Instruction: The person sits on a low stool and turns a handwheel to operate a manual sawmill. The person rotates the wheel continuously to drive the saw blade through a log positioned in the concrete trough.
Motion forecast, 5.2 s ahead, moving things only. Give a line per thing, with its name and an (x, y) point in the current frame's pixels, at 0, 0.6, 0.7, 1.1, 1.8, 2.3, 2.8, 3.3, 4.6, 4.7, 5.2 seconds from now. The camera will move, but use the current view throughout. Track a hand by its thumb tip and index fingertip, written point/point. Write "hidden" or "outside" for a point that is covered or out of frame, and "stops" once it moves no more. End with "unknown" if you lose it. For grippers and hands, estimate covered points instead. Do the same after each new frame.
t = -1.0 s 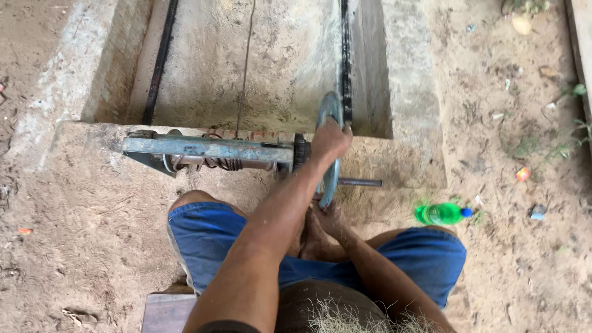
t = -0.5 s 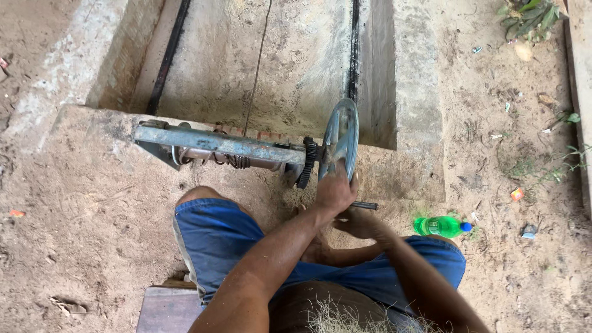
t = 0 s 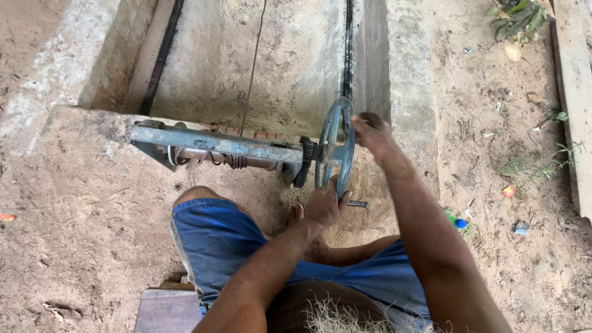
left hand: (349, 193)/(339, 175) (345, 203)/(332, 184) (340, 206)/(329, 193) (319, 173)/(319, 168) (357, 115)/(339, 118) (354, 130)/(341, 128) (350, 164)/(334, 144) (348, 184)/(335, 159) (355, 139)/(338, 125) (355, 144)/(341, 135) (349, 160)/(336, 136)
right hand: (353, 119)/(358, 118) (341, 128)/(346, 125) (342, 133)/(347, 129) (343, 149)/(353, 137) (325, 196)/(338, 180) (321, 207)/(327, 194) (356, 155)/(354, 155) (333, 135)/(337, 133) (326, 187)/(329, 176) (324, 190)/(326, 180) (317, 197)/(318, 195)

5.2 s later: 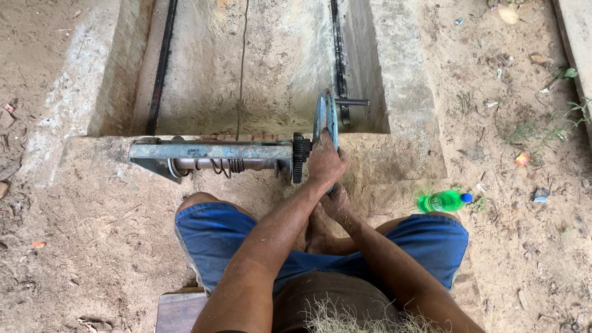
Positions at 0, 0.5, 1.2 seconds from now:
left hand: (339, 152)/(323, 130) (340, 128)/(323, 122) (340, 147)/(324, 133)
right hand: (316, 193)/(317, 191) (314, 188)/(314, 180) (312, 198)/(310, 190)

